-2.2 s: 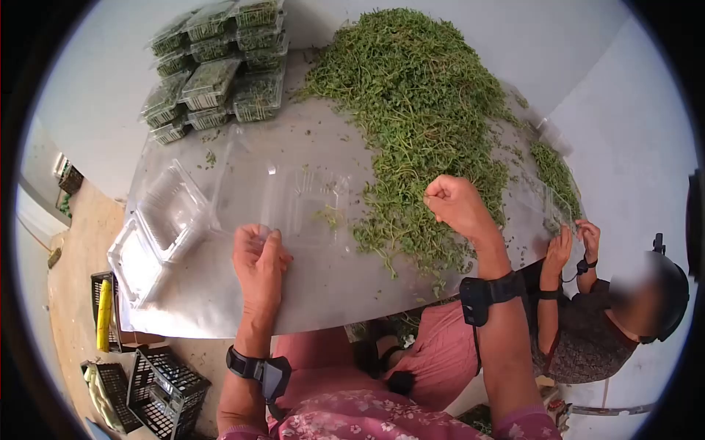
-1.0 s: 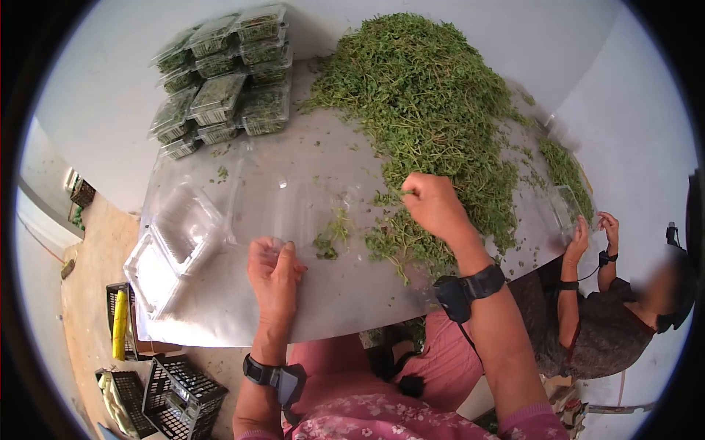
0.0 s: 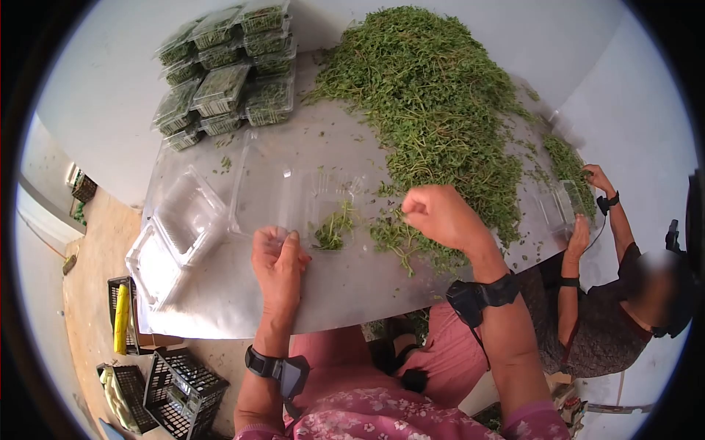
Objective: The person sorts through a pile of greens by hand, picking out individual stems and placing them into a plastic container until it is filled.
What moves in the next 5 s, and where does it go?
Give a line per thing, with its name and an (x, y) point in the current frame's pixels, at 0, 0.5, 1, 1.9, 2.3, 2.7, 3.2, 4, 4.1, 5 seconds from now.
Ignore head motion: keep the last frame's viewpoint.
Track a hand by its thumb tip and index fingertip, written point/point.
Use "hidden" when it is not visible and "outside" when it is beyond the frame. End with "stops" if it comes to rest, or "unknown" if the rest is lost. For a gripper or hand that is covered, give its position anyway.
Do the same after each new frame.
small bunch of green stems: (403, 213) (424, 224) (417, 226) (340, 218) hidden hidden hidden hidden hidden hidden
small bunch of green stems: hidden hidden hidden hidden (390, 246) (420, 218) (393, 252) (424, 218) (413, 224) (354, 221)
right hand: (409, 216)/(408, 209) (431, 225)/(431, 220) (424, 223)/(425, 218) (380, 224)/(384, 207) (394, 250)/(403, 240) (419, 218)/(425, 221) (398, 254)/(402, 246) (428, 221)/(431, 216) (417, 229)/(417, 218) (366, 229)/(367, 229)

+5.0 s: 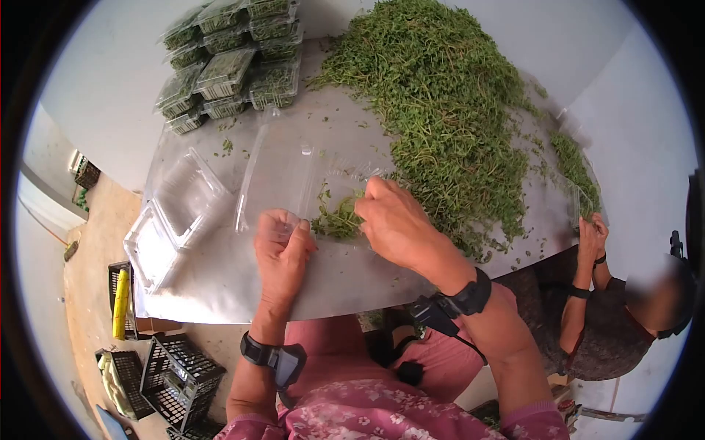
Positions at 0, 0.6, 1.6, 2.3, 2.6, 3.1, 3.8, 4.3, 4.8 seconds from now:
small bunch of green stems: hidden hidden (476, 207) (461, 205) (483, 195) (474, 197) (477, 193) (404, 172) (358, 190)
right hand: (367, 215)/(368, 214) (374, 191)/(365, 189) (481, 217)/(479, 207) (468, 211)/(464, 203) (481, 201)/(484, 194) (475, 200)/(480, 195) (475, 194)/(480, 195) (406, 157)/(404, 164) (389, 213)/(395, 200)

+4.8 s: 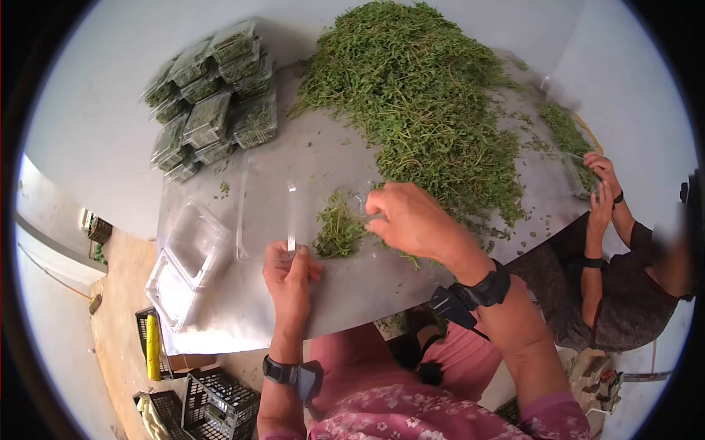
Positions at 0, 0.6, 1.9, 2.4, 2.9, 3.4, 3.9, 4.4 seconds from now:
small bunch of green stems: hidden hidden (446, 183) (423, 200) (458, 183) (361, 206) hidden hidden
right hand: (375, 225)/(379, 211) (372, 213)/(383, 211) (453, 192)/(456, 190) (431, 203)/(443, 197) (457, 183)/(461, 186) (367, 200)/(368, 191) (354, 235)/(355, 239) (367, 217)/(368, 219)

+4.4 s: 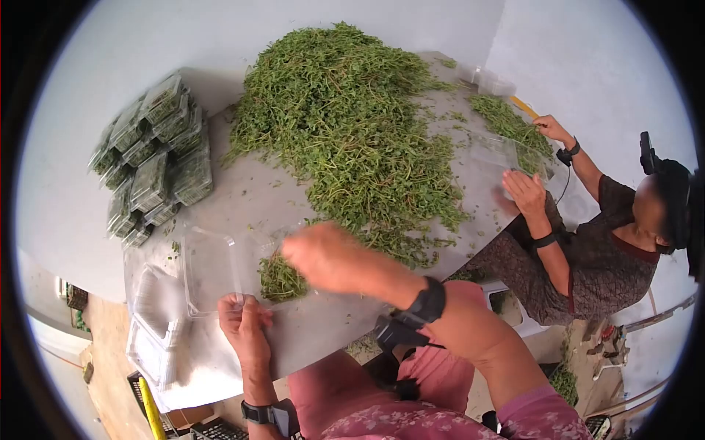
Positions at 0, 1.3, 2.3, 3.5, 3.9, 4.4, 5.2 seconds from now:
small bunch of green stems: hidden (380, 211) (373, 209) (391, 201) (383, 212) (384, 202) (376, 193)
right hand: (298, 258)/(300, 260) (389, 215)/(387, 208) (381, 213)/(388, 220) (392, 201)/(397, 202) (383, 213)/(392, 206) (386, 198)/(395, 205) (376, 195)/(388, 199)

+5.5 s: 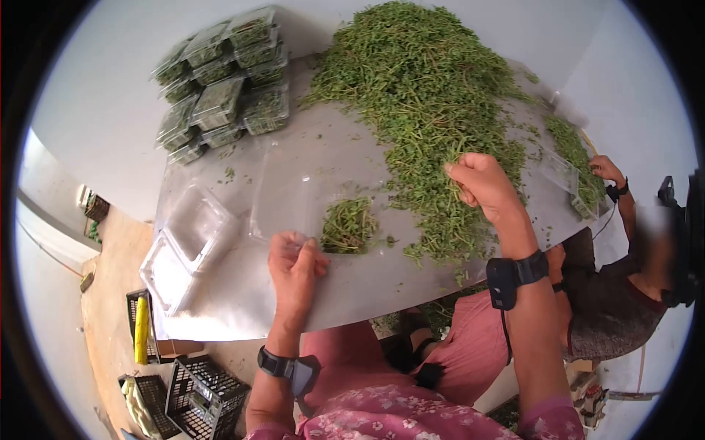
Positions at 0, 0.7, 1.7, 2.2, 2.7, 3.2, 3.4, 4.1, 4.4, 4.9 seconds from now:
small bunch of green stems: (449, 169) (354, 216) hidden hidden hidden hidden hidden hidden hidden hidden
small bunch of green stems: hidden hidden hidden (472, 183) (433, 190) (454, 183) (427, 170) (490, 154) (471, 163) (449, 172)
right hand: (447, 165)/(457, 179) (368, 221)/(357, 205) (477, 222)/(459, 212) (473, 190)/(473, 184) (440, 202)/(449, 198) (457, 184)/(459, 183) (443, 185)/(428, 170) (488, 157)/(484, 152) (470, 170)/(469, 159) (456, 182)/(454, 178)

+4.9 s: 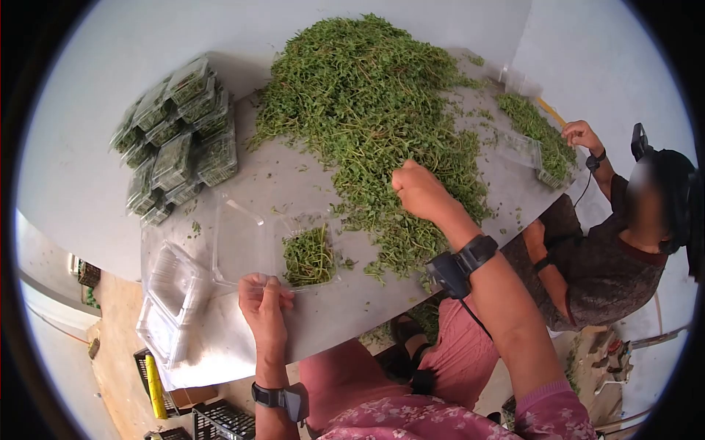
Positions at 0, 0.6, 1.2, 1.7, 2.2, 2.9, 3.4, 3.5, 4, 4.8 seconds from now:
clear plastic clamshell container: (273, 245) (272, 245) (264, 248) (257, 263) stops
small bunch of green stems: (395, 183) (410, 172) (373, 185) (359, 189) (353, 194) (325, 229) (275, 218) (276, 255) hidden hidden
small leafy green sprig: hidden hidden hidden hidden hidden (341, 277) (261, 287) (250, 270) (266, 250) (268, 250)
left hand: (271, 277)/(267, 281) (272, 278)/(267, 281) (267, 280)/(264, 281) (255, 296)/(253, 297) (255, 327)/(256, 329) (334, 269)/(344, 282) (250, 288)/(257, 285) (246, 282)/(249, 273) (266, 278)/(266, 254) (265, 262)/(263, 260)
right hand: (405, 190)/(401, 187) (411, 163)/(408, 166) (370, 181)/(371, 182) (356, 184)/(360, 188) (351, 188)/(352, 190) (318, 220)/(322, 222) (285, 230)/(280, 218) (293, 252)/(276, 235) (341, 189)/(336, 181) (350, 184)/(348, 180)

